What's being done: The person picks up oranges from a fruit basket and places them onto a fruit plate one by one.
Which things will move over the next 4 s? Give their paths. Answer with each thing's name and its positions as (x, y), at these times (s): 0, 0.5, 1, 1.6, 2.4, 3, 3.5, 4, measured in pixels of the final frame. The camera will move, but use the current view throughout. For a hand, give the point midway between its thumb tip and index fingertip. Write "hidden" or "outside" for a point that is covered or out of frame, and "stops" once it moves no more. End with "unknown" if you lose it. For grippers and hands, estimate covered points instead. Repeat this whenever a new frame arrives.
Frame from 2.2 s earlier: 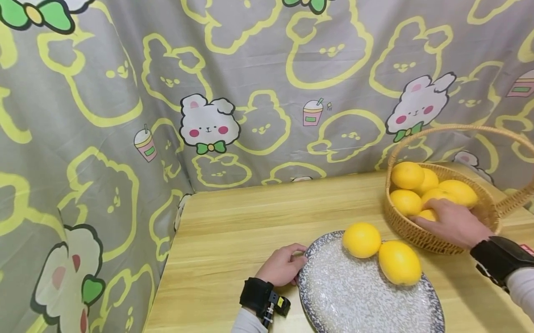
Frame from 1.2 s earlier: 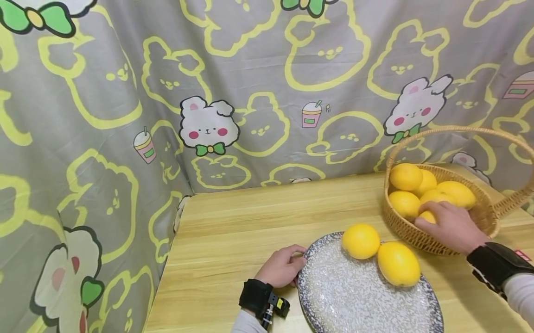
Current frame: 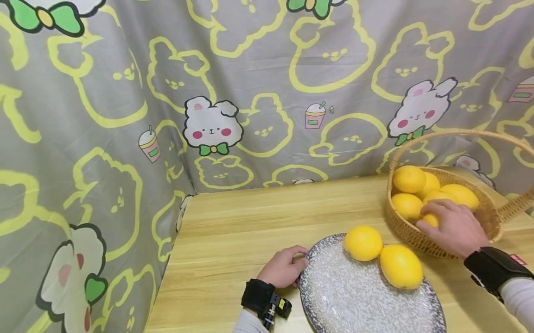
yellow-orange citrus fruit: (435, 221) (436, 221) (435, 221) (436, 220) (435, 217) (430, 217) (409, 223) (394, 234)
right hand: (426, 218) (426, 217) (427, 217) (428, 217) (429, 216) (421, 214) (398, 220) (385, 231)

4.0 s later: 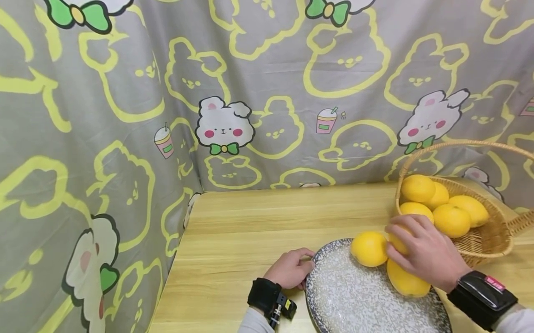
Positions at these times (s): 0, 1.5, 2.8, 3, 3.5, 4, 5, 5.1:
yellow-orange citrus fruit: (403, 240) (383, 260) (374, 279) (373, 282) (371, 283) stops
right hand: (394, 237) (374, 262) (363, 282) (359, 285) (356, 287) (357, 290) stops

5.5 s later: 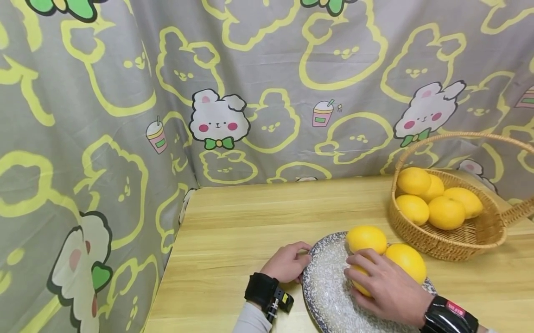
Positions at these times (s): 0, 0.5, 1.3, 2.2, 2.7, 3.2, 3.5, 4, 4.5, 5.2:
yellow-orange citrus fruit: (365, 279) (365, 280) (366, 279) (370, 279) (375, 281) (381, 287) stops
right hand: (354, 287) (353, 286) (354, 286) (355, 282) (358, 282) (362, 281) (367, 273) (378, 266) (391, 255) (409, 241)

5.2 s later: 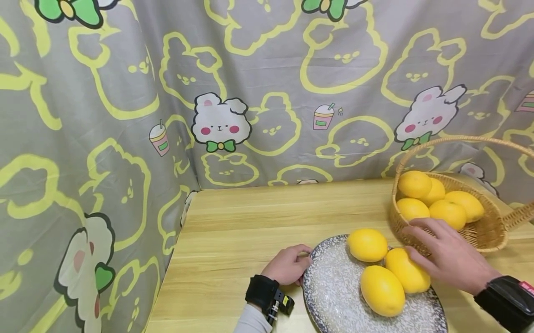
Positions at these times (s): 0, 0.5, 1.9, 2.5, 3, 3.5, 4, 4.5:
right hand: (409, 244) (407, 243) (415, 236) (418, 223) (419, 214) (430, 210) (439, 203) (433, 190)

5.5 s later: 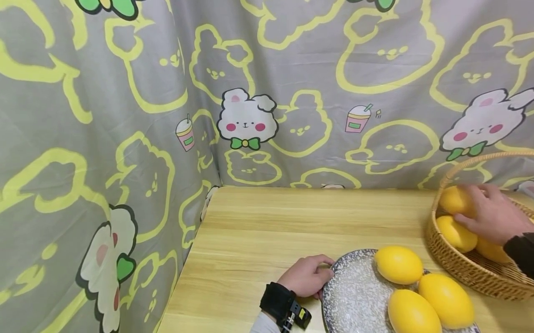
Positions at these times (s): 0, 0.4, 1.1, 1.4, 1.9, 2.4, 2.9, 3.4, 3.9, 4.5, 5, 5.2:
right hand: (468, 202) (456, 201) (452, 198) (450, 197) (446, 204) stops

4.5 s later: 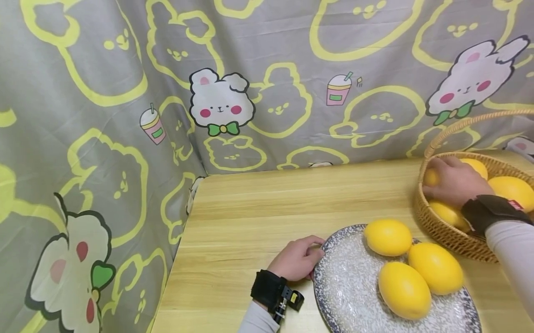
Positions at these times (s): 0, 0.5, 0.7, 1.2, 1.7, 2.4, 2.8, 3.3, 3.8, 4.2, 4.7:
yellow-orange citrus fruit: (436, 177) (437, 177) (436, 177) (436, 179) (436, 179) (435, 179) (438, 179) (448, 177) (445, 178) (445, 180) (440, 182)

